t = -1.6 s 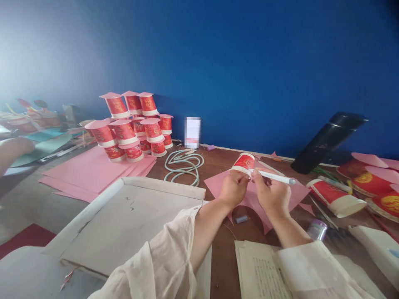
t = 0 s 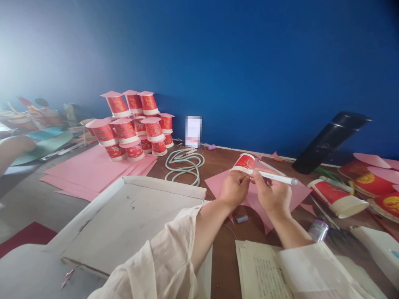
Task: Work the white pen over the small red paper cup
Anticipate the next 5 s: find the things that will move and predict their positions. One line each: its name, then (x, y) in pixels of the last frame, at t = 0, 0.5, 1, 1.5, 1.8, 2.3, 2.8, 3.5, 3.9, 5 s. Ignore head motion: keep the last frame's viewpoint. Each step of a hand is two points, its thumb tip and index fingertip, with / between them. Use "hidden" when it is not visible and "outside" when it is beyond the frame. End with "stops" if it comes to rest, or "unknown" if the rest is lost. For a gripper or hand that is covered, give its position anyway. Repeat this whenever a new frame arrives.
small red paper cup: (244, 164) (244, 163) (244, 163) (244, 164) (244, 164) (244, 164) (241, 160) (247, 159) (246, 159) (237, 156)
white pen: (275, 177) (277, 177) (276, 178) (277, 176) (276, 176) (276, 176) (272, 181) (258, 181) (259, 181) (280, 179)
left hand: (248, 177)/(253, 184) (248, 178)/(250, 187) (248, 177)/(252, 186) (249, 178)/(252, 186) (250, 177)/(253, 186) (250, 178)/(253, 186) (244, 169)/(249, 173) (250, 171)/(253, 176) (238, 166)/(242, 166) (232, 164)/(234, 164)
right hand: (255, 171)/(255, 172) (256, 172)/(255, 175) (256, 171)/(256, 171) (256, 171)/(256, 171) (255, 171)/(256, 170) (255, 171)/(255, 171) (261, 173)/(259, 168) (252, 177)/(251, 169) (253, 179)/(250, 170) (265, 170)/(261, 170)

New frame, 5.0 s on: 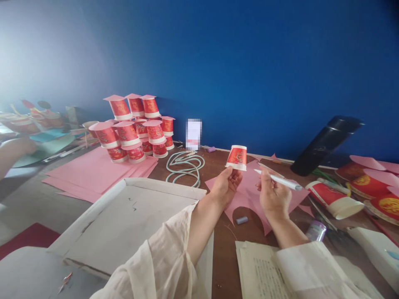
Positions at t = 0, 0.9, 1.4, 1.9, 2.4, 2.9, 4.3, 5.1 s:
small red paper cup: (237, 158) (245, 162) (245, 164) stops
white pen: (279, 180) (270, 183) (271, 184) (269, 183) stops
left hand: (231, 166)/(234, 166) (242, 170)/(243, 172) stops
right hand: (264, 172)/(260, 172) (254, 175)/(255, 172) (254, 175)/(255, 173) (252, 175)/(254, 173) (250, 177)/(251, 176) (252, 176)/(253, 172) (250, 177)/(251, 176) (250, 177)/(251, 176)

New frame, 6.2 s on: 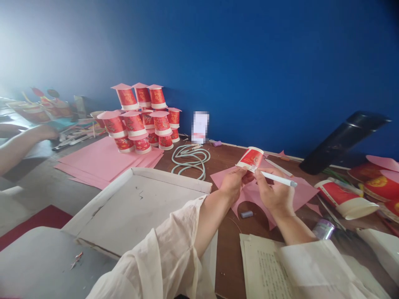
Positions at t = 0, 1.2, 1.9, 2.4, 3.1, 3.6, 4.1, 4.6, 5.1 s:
right hand: (257, 172)/(258, 171) (260, 171)/(261, 168) (259, 171)/(260, 169) (260, 170)/(261, 170) (258, 171)/(258, 170) (259, 171)/(259, 169) (265, 170)/(266, 166) (258, 172)/(259, 169) (257, 172)/(257, 169)

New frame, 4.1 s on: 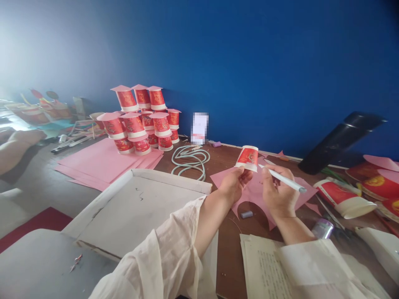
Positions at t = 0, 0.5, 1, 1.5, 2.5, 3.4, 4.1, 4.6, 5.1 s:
small red paper cup: (247, 158) (248, 157) (250, 157) (249, 157) (249, 157) (251, 158) (248, 155) (257, 158) (247, 157)
white pen: (283, 179) (278, 180) (274, 179) (281, 178) (285, 178) (281, 179) (278, 178) (283, 183) (272, 178)
right hand: (264, 170)/(265, 167) (258, 172)/(258, 169) (256, 172)/(257, 169) (262, 170)/(263, 169) (265, 170)/(267, 167) (262, 170)/(263, 167) (267, 168)/(267, 167) (265, 168)/(266, 173) (265, 170)/(264, 164)

